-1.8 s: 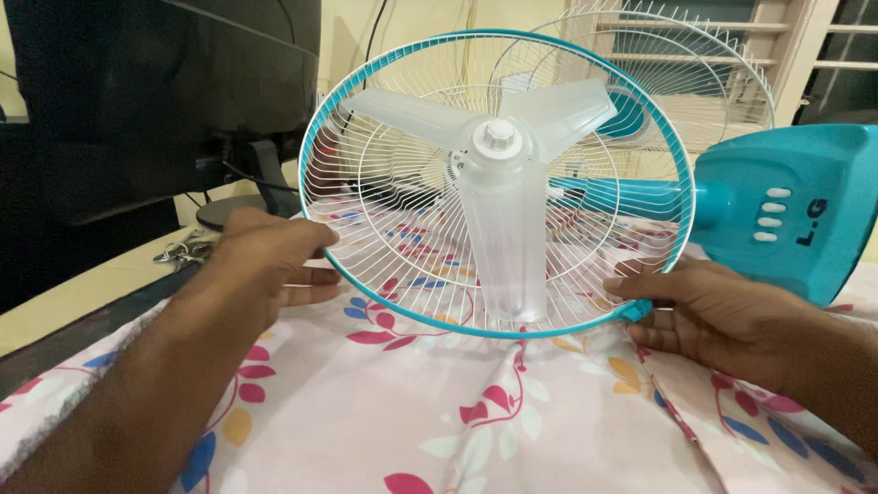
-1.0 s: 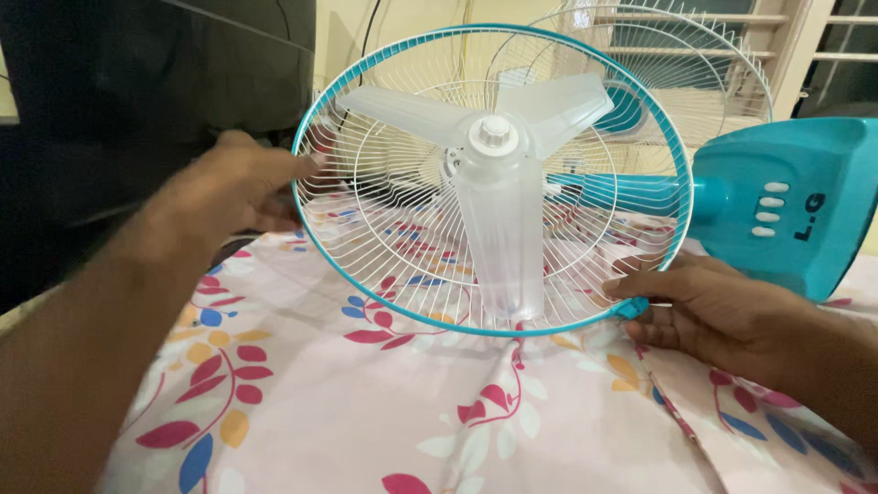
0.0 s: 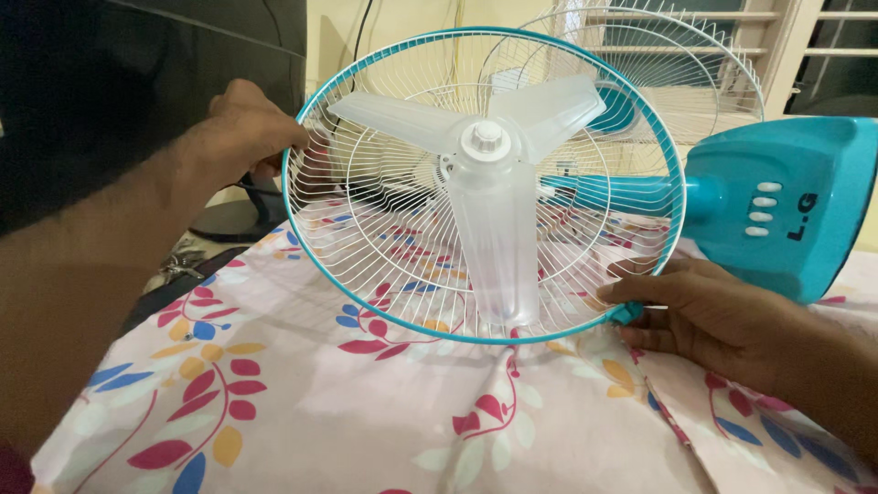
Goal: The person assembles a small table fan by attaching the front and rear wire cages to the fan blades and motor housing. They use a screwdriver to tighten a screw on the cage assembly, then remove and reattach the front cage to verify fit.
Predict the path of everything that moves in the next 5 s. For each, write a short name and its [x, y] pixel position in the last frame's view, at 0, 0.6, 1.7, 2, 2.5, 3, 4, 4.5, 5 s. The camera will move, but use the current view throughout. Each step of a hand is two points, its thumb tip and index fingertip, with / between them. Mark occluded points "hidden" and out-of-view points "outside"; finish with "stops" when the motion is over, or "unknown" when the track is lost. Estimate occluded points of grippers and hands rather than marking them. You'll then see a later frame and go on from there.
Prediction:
left hand: [310, 142]/[291, 149] [317, 148]/[293, 140] [327, 259]/[289, 242] [326, 257]/[283, 238] [334, 260]/[277, 239] [328, 244]/[291, 243] [310, 230]/[297, 235] [311, 233]/[295, 231] [305, 231]/[293, 225]
right hand: [613, 284]/[619, 279] [618, 292]/[620, 292] [662, 233]/[657, 237] [654, 223]/[657, 223] [661, 231]/[685, 202] [655, 197]/[702, 175] [620, 117]/[641, 114] [634, 97]/[635, 93] [656, 137]/[672, 131]

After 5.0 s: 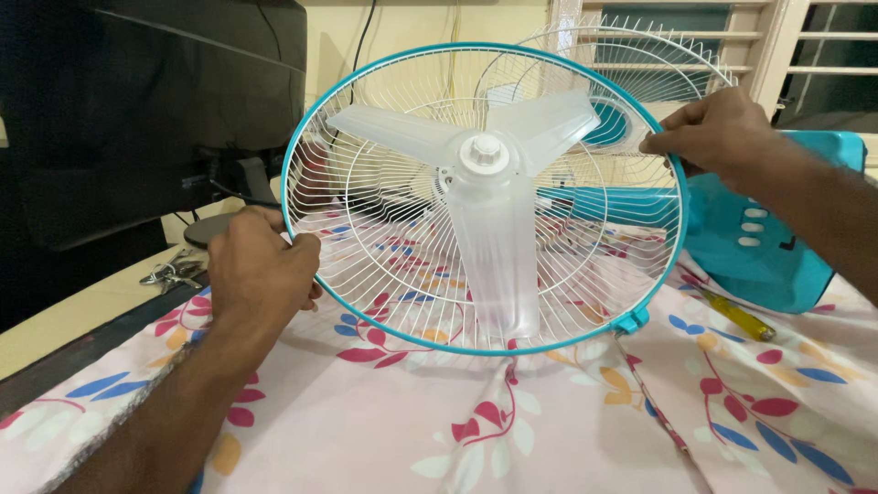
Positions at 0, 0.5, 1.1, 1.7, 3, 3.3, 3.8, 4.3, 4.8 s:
white front wire cage with teal L.G badge: [605, 122] [605, 122] [605, 122] [605, 122] [605, 122] [605, 122] [605, 122] [608, 120] [582, 80]
teal plastic cage rim ring: [484, 353] [488, 344] [490, 338] [498, 345] [504, 343] [508, 338] [507, 338] [487, 338] [489, 339]
left hand: [305, 243]/[293, 237] [357, 287]/[312, 280] [393, 300]/[328, 278] [479, 360]/[483, 346] [461, 360]/[475, 350] [476, 360]/[482, 348] [495, 354]/[487, 344] [306, 218]/[251, 219] [309, 222]/[301, 235]
right hand: [648, 150]/[663, 145] [651, 241]/[675, 269] [640, 255]/[647, 275] [589, 358]/[580, 314] [673, 242]/[696, 227] [640, 244]/[651, 260] [749, 76]/[714, 108] [703, 111]/[707, 134] [797, 13]/[748, 45]

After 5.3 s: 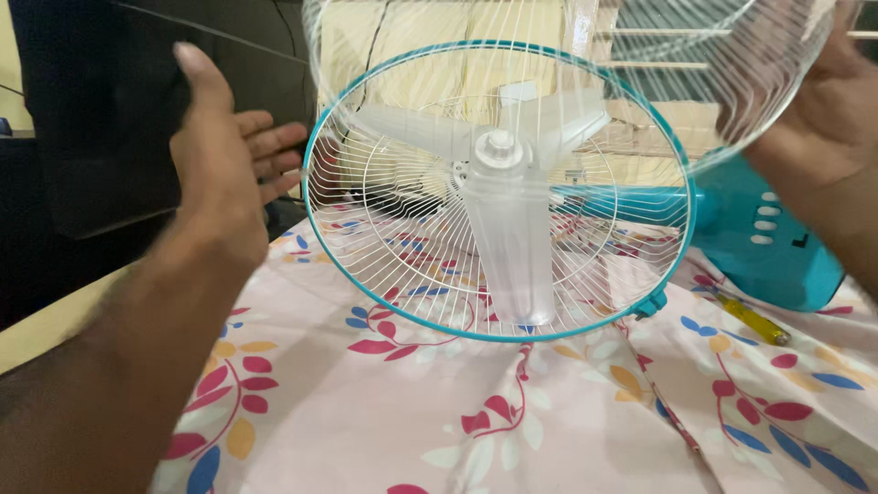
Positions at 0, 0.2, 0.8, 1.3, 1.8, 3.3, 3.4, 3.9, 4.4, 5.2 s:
white front wire cage with teal L.G badge: [562, 21] [502, 63] [513, 101] [507, 113] [503, 112] [496, 111] [497, 110] stops
left hand: [190, 55]/[263, 118] [255, 62]/[292, 136] [341, 122]/[325, 168] [340, 124]/[321, 177] [337, 129]/[326, 181] [328, 142]/[318, 158] [327, 144]/[316, 157] [323, 145]/[314, 158] [323, 145]/[317, 161] [311, 135]/[353, 144]
right hand: [800, 42]/[729, 54] [772, 67]/[709, 73] [748, 112]/[711, 134] [688, 111]/[710, 149] [682, 107]/[698, 137] [712, 134]/[685, 138] [706, 131]/[690, 137] [693, 134]/[670, 144] [688, 140]/[659, 140] [691, 126]/[632, 128]

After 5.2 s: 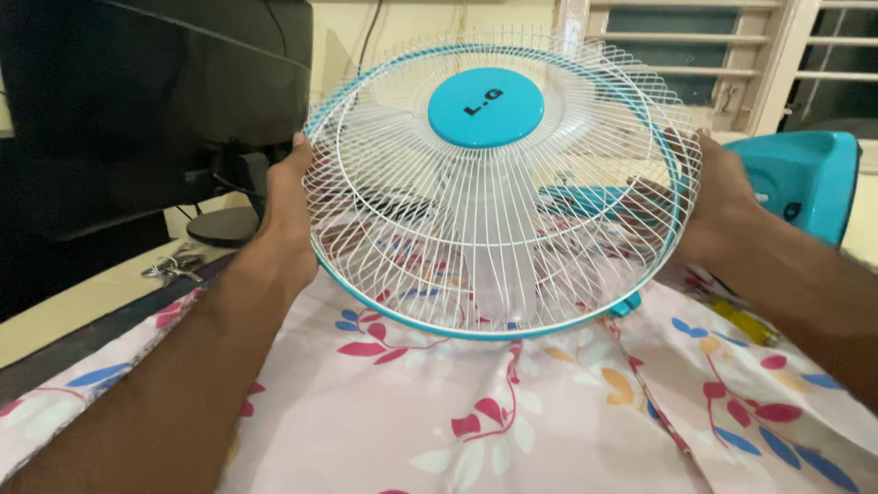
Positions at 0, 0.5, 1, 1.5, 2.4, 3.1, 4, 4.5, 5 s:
left hand: [303, 136]/[346, 145] [317, 147]/[362, 152] [326, 139]/[338, 137] [332, 149]/[339, 143] [336, 153]/[339, 144] stops
right hand: [678, 130]/[621, 131] [707, 130]/[678, 137] [679, 116]/[637, 133] [666, 216]/[642, 243] [652, 277]/[641, 275] [635, 302]/[619, 297] [620, 294]/[621, 287] [671, 301]/[654, 291] [666, 267]/[643, 264]

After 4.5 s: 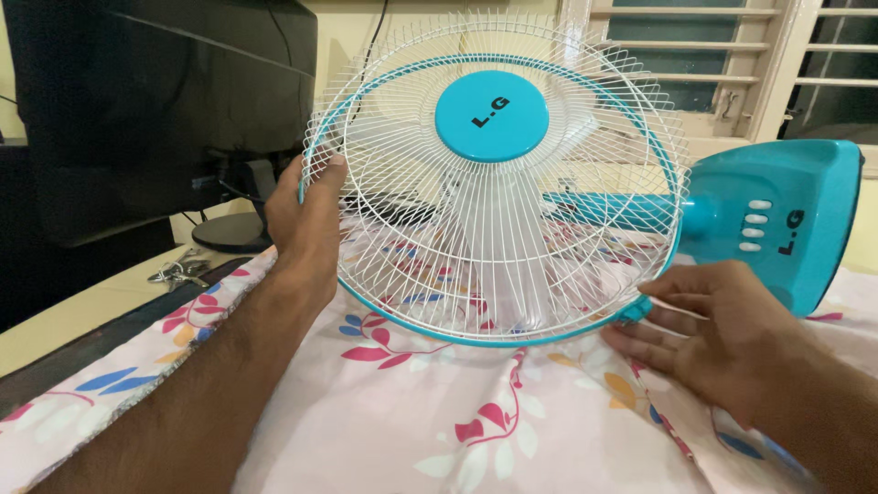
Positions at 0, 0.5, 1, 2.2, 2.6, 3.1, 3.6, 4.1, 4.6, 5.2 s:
teal table fan with blades and rear cage: [523, 196] [523, 196] [523, 196] [524, 192] [564, 193] [582, 192] stops
white front wire cage with teal L.G badge: [491, 117] [491, 114] [491, 115] [496, 115] [545, 124] [564, 125] [554, 120] [563, 120] [559, 118] [577, 127]
teal plastic cage rim ring: [492, 344] [492, 339] [492, 340] [490, 341] [526, 341] [540, 325] [537, 322] [538, 322] [536, 319] [536, 327]
left hand: [338, 162]/[332, 150] [336, 161]/[333, 148] [336, 163]/[331, 152] [341, 149]/[354, 171] [374, 137]/[348, 144] [368, 150]/[396, 187] [364, 173]/[369, 179] [378, 177]/[372, 175] [369, 172]/[357, 176] [368, 161]/[360, 172]
right hand: [667, 301]/[651, 291] [662, 267]/[640, 265] [699, 239]/[676, 241] [734, 230]/[769, 223] [763, 195]/[779, 174] [764, 190]/[782, 189] [723, 137]/[722, 165] [729, 148]/[721, 175] [752, 134]/[729, 163] [754, 174]/[731, 196]

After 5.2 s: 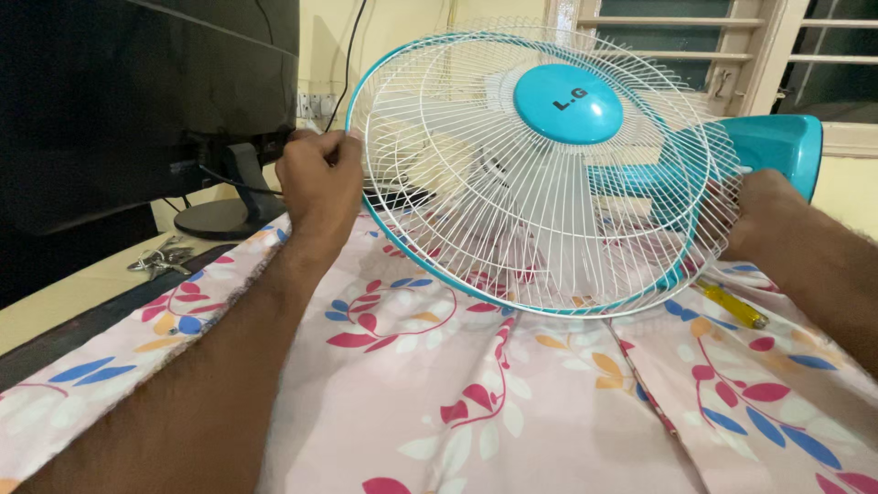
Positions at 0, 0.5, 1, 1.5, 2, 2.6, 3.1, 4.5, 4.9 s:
white front wire cage with teal L.G badge: [568, 104] [550, 100] [561, 107] [553, 100] [543, 101] [596, 50] [618, 100] [730, 51] [745, 22]
teal plastic cage rim ring: [527, 307] [528, 308] [529, 307] [528, 305] [525, 305] [528, 306] [526, 306] [532, 328] [544, 340]
left hand: [354, 139]/[346, 151] [340, 131]/[358, 164] [349, 114]/[373, 162] [349, 113]/[374, 168] [333, 113]/[364, 154] [347, 84]/[360, 116] [353, 134]/[335, 129] [338, 157]/[327, 141] [351, 151]/[336, 148]
right hand: [745, 153]/[721, 176] [712, 127]/[726, 157] [723, 137]/[732, 166] [707, 129]/[733, 154] [691, 135]/[691, 155] [749, 72]/[722, 92] [799, 175]/[762, 184] [761, 237]/[773, 245] [759, 226]/[765, 226]

